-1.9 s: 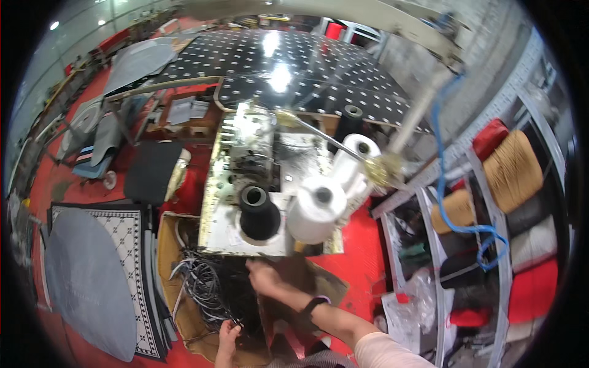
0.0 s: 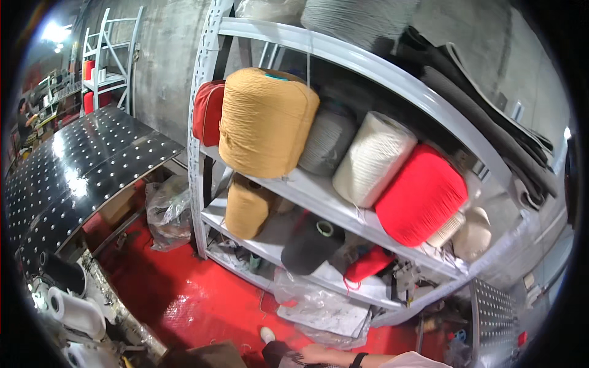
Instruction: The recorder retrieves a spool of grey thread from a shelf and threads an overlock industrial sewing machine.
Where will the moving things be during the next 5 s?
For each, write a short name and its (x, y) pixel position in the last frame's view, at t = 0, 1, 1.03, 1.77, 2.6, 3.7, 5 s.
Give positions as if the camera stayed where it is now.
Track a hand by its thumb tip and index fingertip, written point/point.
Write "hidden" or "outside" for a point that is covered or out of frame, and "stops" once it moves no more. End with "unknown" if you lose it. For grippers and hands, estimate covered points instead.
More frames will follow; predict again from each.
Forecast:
empty purple thread cone: hidden (156, 228) (155, 228) (156, 205) hidden hidden hidden
grey thread spool with purple core: (327, 139) (327, 139) (327, 139) (327, 139) (327, 139) (327, 139) (321, 153)
black scissors: hidden hidden hidden hidden hidden (352, 209) (366, 188)
left hand: outside (160, 238)/(157, 241) (159, 236)/(157, 239) (156, 210)/(158, 214) (176, 205)/(171, 204) (328, 163)/(326, 138) (315, 181)/(332, 174)
right hand: (295, 361)/(301, 355) (316, 295)/(321, 295) (315, 292)/(321, 292) (260, 236)/(266, 239) (250, 227)/(255, 231) (340, 210)/(335, 214) (356, 181)/(355, 180)

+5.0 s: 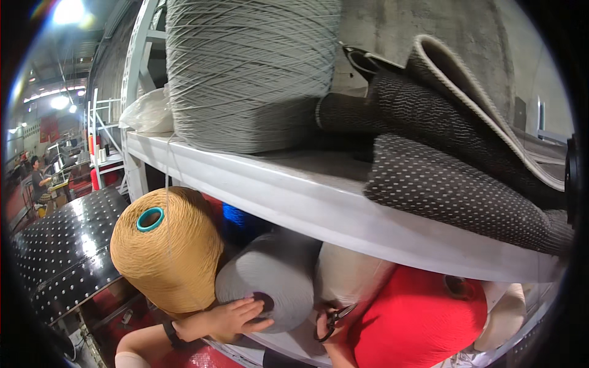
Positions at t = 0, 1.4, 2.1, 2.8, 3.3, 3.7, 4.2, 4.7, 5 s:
grey thread spool with purple core: (267, 283) (232, 265) (194, 362) outside hidden hidden hidden hidden hidden
left hand: (253, 324)/(273, 318) (216, 329)/(253, 286) outside outside outside unknown
right hand: (321, 312)/(320, 309) (306, 308)/(307, 305) (267, 338)/(261, 343) outside outside outside outside outside outside

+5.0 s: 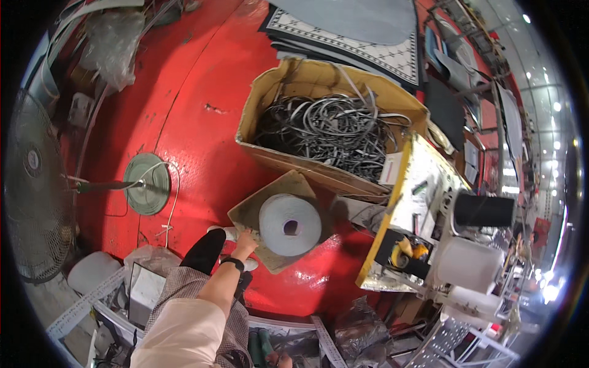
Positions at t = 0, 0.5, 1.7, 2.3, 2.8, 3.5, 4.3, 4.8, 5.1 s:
black scissors: hidden hidden (302, 341) (289, 344) hidden hidden hidden hidden hidden
left hand: (257, 246)/(250, 230) (262, 240)/(259, 239) (369, 267)/(381, 258) (471, 226)/(482, 226) (435, 266)/(451, 250) (433, 250)/(437, 241) (439, 240)/(439, 237) (451, 248)/(455, 247) (452, 242)/(453, 241)
right hand: (275, 351)/(272, 355) (279, 345)/(275, 346) (292, 340)/(293, 338) (274, 347)/(273, 343) (268, 353)/(265, 348) (273, 351)/(270, 348) (264, 345)/(266, 342) (257, 351)/(261, 349) (259, 351)/(262, 350)

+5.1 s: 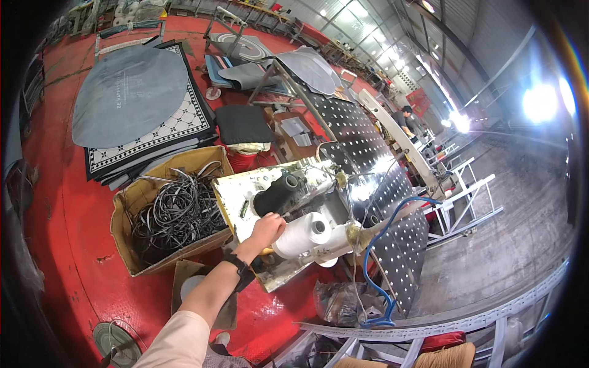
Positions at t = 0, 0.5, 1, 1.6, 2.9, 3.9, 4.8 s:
black scissors: hidden hidden hidden hidden outside (296, 335) (273, 342)
left hand: (282, 225)/(283, 224) (284, 222)/(293, 212) (315, 243)/(315, 229) (252, 222)/(249, 207) (273, 259)/(272, 255) (272, 229)/(274, 224) (270, 231)/(267, 228)
right hand: outside outside outside outside outside (291, 337)/(291, 332) (270, 347)/(272, 345)

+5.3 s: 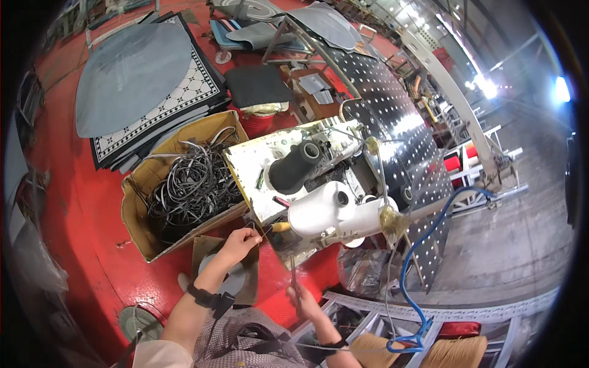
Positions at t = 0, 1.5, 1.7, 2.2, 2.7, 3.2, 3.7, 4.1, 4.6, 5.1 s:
black scissors: (295, 285) (284, 246) (278, 236) hidden hidden hidden hidden hidden hidden hidden
left hand: (259, 238)/(258, 240) (232, 272)/(232, 277) (219, 277)/(219, 280) (204, 279)/(204, 281) (195, 277)/(197, 278) (202, 285)/(199, 284) (209, 301)/(208, 298) (208, 322)/(210, 318) (199, 319)/(209, 319) (214, 295)/(217, 290)
right hand: (286, 290)/(287, 293) (281, 253)/(280, 263) (274, 236)/(275, 243) (283, 219)/(288, 218) (283, 223)/(290, 218) (216, 270)/(210, 284) (220, 278)/(215, 283) (219, 298)/(213, 301) (222, 303)/(212, 300) (228, 305)/(226, 299)

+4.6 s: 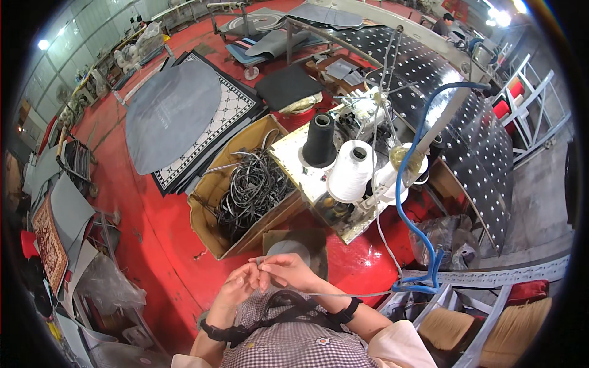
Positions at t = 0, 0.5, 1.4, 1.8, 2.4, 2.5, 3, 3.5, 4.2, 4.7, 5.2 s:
left hand: (239, 276)/(252, 281) (256, 259)/(260, 256) (258, 268)/(261, 260) (264, 273)/(267, 265) (267, 284)/(268, 278) (266, 280)/(266, 274) (245, 256)/(245, 253) (255, 257)/(257, 258) (255, 262)/(256, 263) (256, 258)/(257, 257) (260, 260)/(262, 257)
right hand: (265, 266)/(258, 266) (269, 266)/(266, 261) (277, 254)/(270, 246) (278, 264)/(266, 246) (270, 278)/(259, 256) (270, 272)/(259, 256) (267, 275)/(266, 270) (260, 288)/(259, 286) (262, 271)/(265, 268) (264, 256)/(261, 253) (264, 252)/(263, 251)

